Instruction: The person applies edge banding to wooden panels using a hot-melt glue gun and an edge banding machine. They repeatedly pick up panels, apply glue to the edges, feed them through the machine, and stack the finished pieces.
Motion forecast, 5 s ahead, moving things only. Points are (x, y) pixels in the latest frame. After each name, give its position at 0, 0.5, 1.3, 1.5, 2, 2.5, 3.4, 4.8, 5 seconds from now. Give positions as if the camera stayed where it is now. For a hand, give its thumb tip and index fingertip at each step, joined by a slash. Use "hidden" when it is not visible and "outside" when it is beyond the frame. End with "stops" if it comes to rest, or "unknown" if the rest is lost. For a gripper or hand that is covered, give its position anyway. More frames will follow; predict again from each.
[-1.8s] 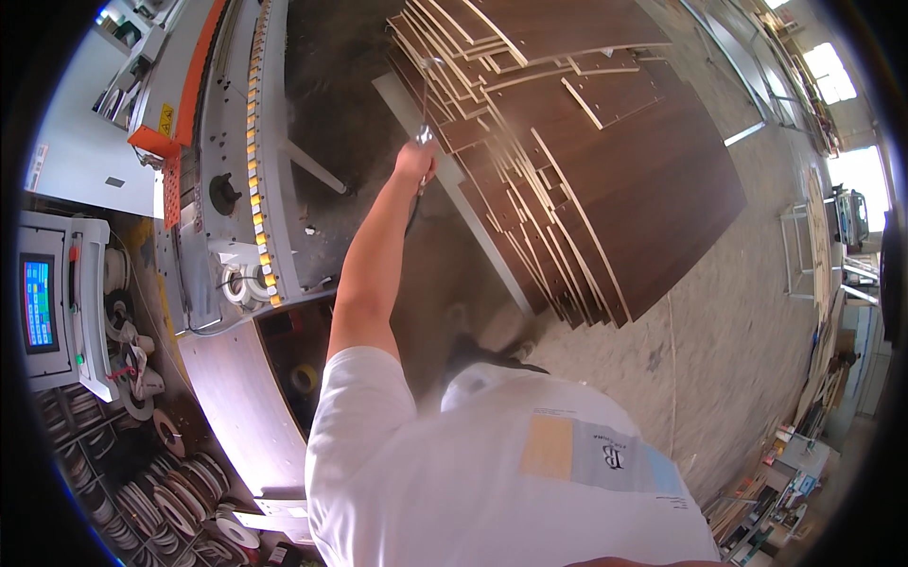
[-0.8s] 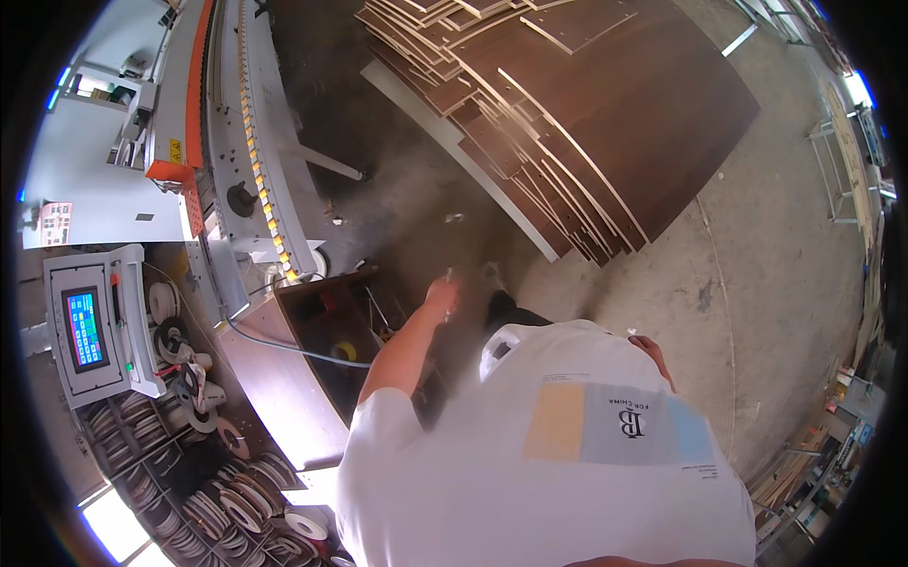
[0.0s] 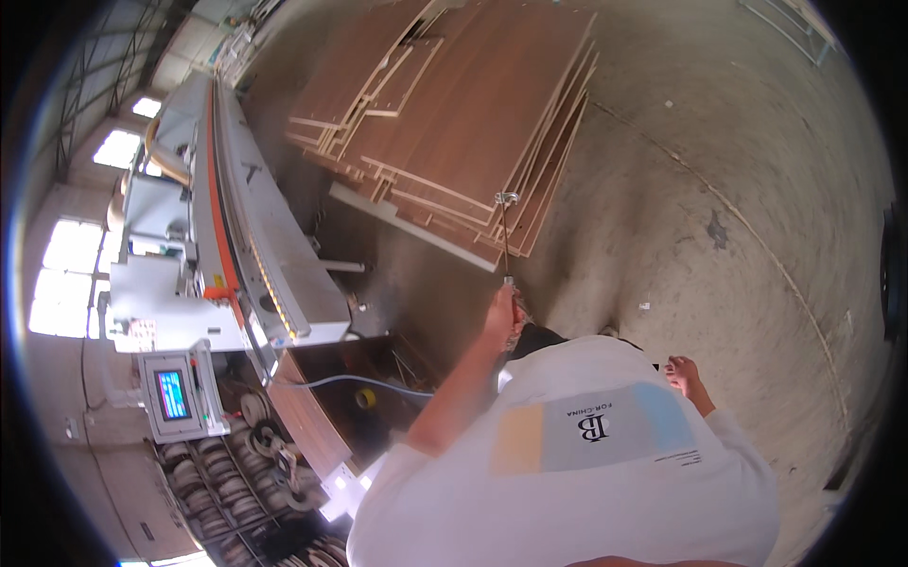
air blow gun with long nozzle: (508, 281) (571, 225) (595, 141) (592, 180) (584, 248) (578, 296) (625, 143) (556, 329) (555, 338)
left hand: (506, 286)/(520, 300) (572, 218)/(574, 239) (603, 141)/(595, 160) (602, 180)/(597, 200) (597, 251)/(592, 267) (575, 293)/(582, 306) (632, 147)/(625, 165) (556, 328)/(563, 340) (553, 339)/(561, 348)
right hand: (668, 356)/(667, 360) (649, 388)/(646, 389) (679, 405)/(674, 407) (704, 394)/(700, 396) (728, 367)/(724, 368) (739, 321)/(736, 323) (729, 371)/(725, 374) (696, 320)/(693, 322) (698, 314)/(696, 316)

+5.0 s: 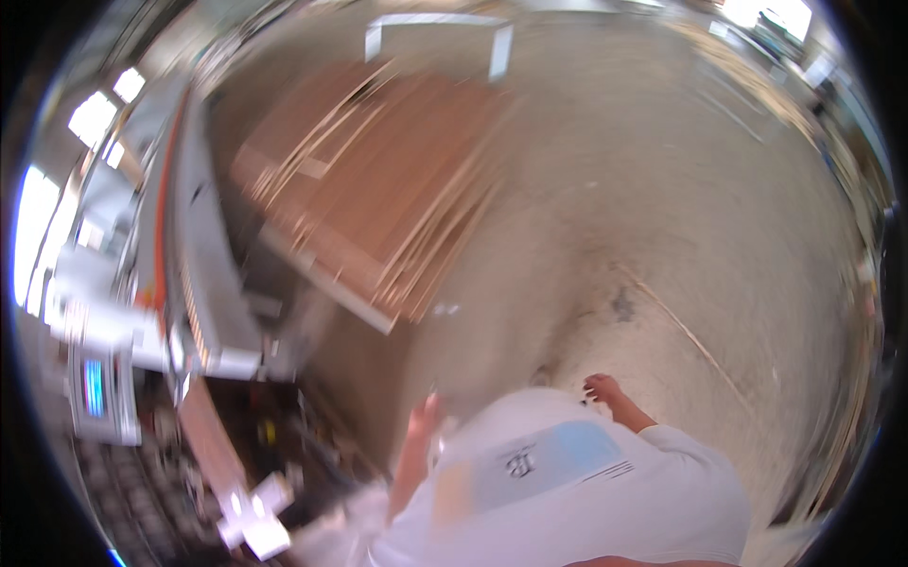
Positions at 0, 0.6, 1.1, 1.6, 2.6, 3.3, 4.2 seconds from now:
air blow gun with long nozzle: (433, 395) (381, 381) (313, 345) (228, 318) (110, 406) (154, 435) (158, 430)
left hand: (431, 396)/(439, 405) (370, 387)/(391, 395) (310, 347)/(328, 352) (227, 324)/(241, 324) (116, 419)/(110, 413) (156, 434)/(157, 436) (176, 359)/(177, 360)
right hand: (585, 380)/(583, 383) (496, 370)/(501, 370) (461, 368)/(462, 364) (335, 291)/(340, 296) (283, 296)/(288, 298) (307, 294)/(315, 293) (282, 254)/(286, 258)

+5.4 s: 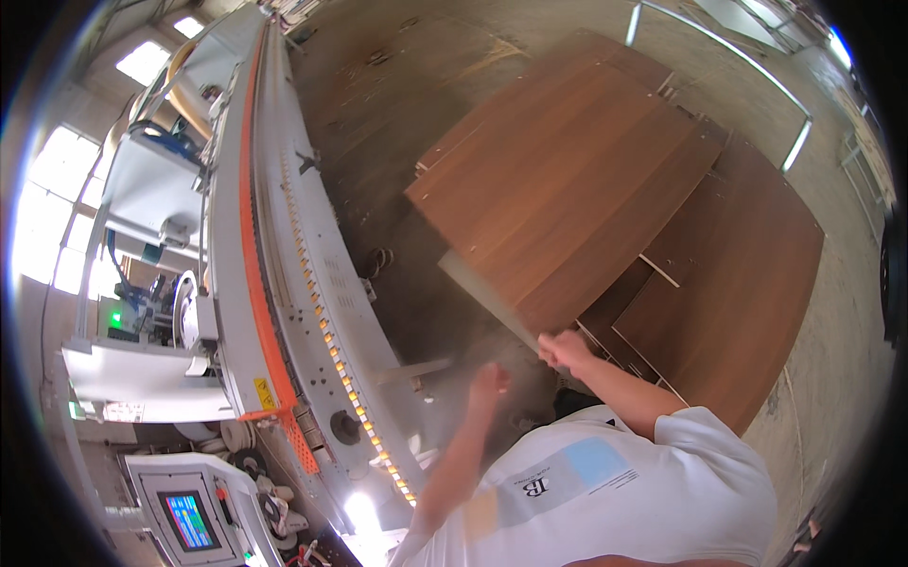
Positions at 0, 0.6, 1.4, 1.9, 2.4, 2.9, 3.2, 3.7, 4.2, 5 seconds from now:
large brown wooden panel: (565, 184) (546, 251) (462, 410) (418, 495) (394, 516) (382, 498) (377, 489) (401, 399) (192, 399) (192, 399)
small brown panel with white label: (646, 174) (646, 174) (646, 174) (646, 174) (646, 174) (646, 174) (646, 174) (646, 174) (639, 176) (656, 191)
left hand: (494, 370)/(500, 372) (452, 384)/(457, 386) (396, 494)/(412, 496) (391, 534)/(387, 533) (427, 530)/(409, 524) (411, 510)/(393, 504) (390, 489)/(375, 483) (404, 458)/(394, 451) (490, 465)/(494, 459) (497, 434)/(492, 425)
right hand: (543, 339)/(545, 349) (677, 247)/(684, 239) (673, 282)/(678, 294) (637, 351)/(641, 351) (607, 424)/(617, 415) (591, 396)/(600, 391) (561, 376)/(570, 373) (581, 311)/(577, 316) (655, 212)/(641, 224) (686, 217)/(684, 229)

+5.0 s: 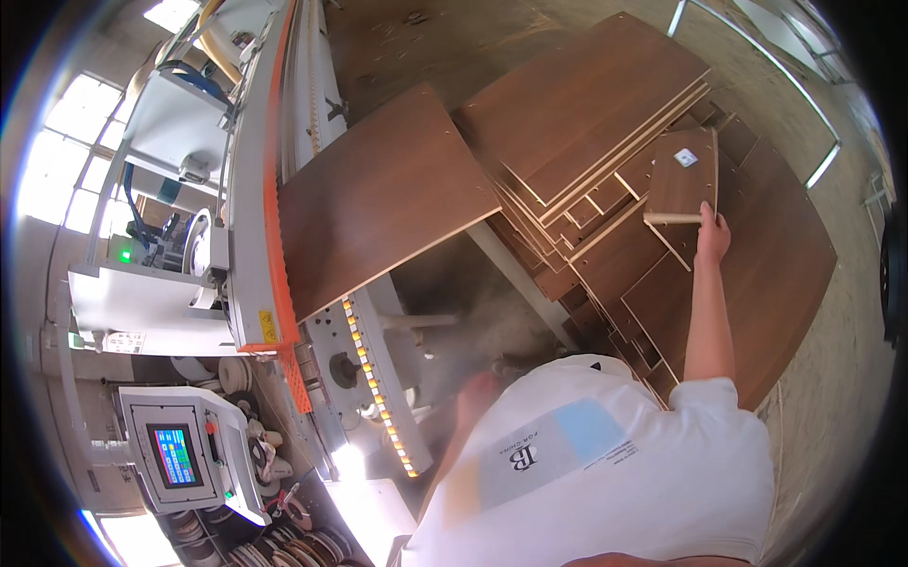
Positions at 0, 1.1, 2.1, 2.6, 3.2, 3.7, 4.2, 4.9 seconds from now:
small brown panel with white label: (682, 174) (424, 352) (393, 366) (413, 360) (344, 392) (346, 362) (325, 325) (278, 179)
medium brown wooden panel: (684, 241) (684, 241) (684, 241) (684, 241) (684, 241) (684, 241) (684, 241) (703, 205)
left hand: (495, 389)/(491, 379) (426, 378)/(427, 387) (403, 392)/(404, 407) (406, 388)/(412, 396) (355, 409)/(364, 399) (350, 384)/(358, 374) (321, 345)/(328, 335) (463, 396)/(464, 391)
right hand: (709, 205)/(705, 217) (481, 288)/(479, 277) (475, 296)/(467, 276) (456, 301)/(447, 281) (550, 333)/(555, 330) (552, 342)/(567, 343) (573, 347)/(577, 350) (685, 234)/(667, 235)

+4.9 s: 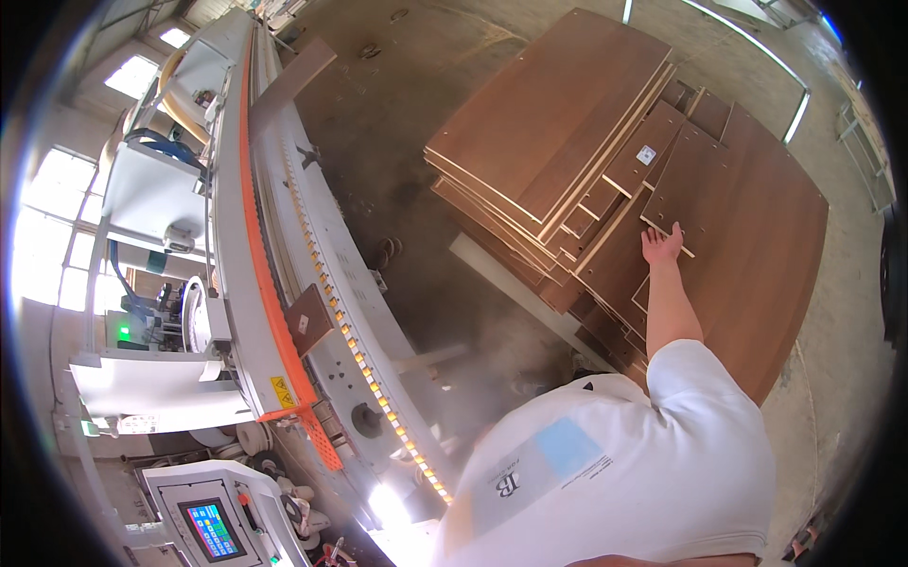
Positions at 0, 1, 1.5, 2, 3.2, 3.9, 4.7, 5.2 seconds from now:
medium brown wooden panel: (688, 187) (656, 223) (509, 394) (444, 394) (370, 477) (348, 448) (246, 253) (246, 253)
left hand: (492, 426)/(492, 422) (500, 369)/(494, 355) (503, 394)/(485, 388) (457, 417)/(454, 425) (403, 466)/(411, 466) (386, 443)/(379, 455) (353, 388)/(342, 397) (468, 398)/(467, 389)
right hand: (676, 219)/(659, 224) (716, 268)/(715, 261) (564, 343)/(554, 324) (495, 314)/(483, 295) (544, 352)/(539, 337) (541, 348)/(538, 335) (580, 310)/(581, 304) (636, 191)/(633, 198)

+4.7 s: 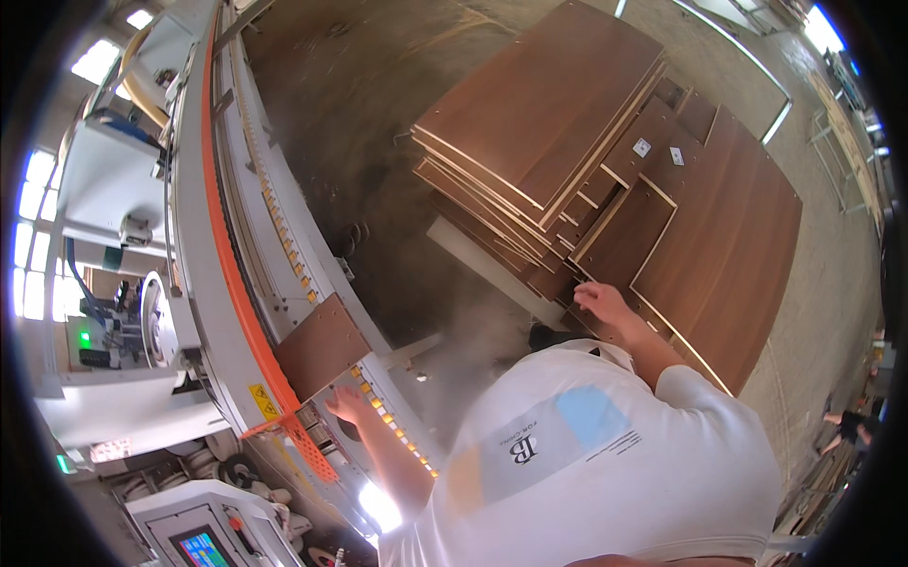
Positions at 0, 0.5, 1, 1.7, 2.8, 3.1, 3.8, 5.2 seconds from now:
narrow brown panel with white label: (640, 143) (640, 143) (652, 140) (525, 319) (395, 423) (390, 450) (373, 428) (295, 302)
left hand: (338, 386)/(325, 395) (460, 389)/(457, 380) (470, 381)/(465, 372) (485, 341)/(470, 324) (406, 432)/(395, 429) (392, 453)/(386, 456) (366, 437)/(360, 450) (376, 394)/(366, 389)
right hand: (579, 297)/(578, 291) (632, 183)/(627, 188) (655, 180)/(653, 185) (563, 284)/(571, 274) (517, 332)/(513, 324) (520, 330)/(515, 323) (532, 328)/(529, 321) (652, 211)/(662, 204)

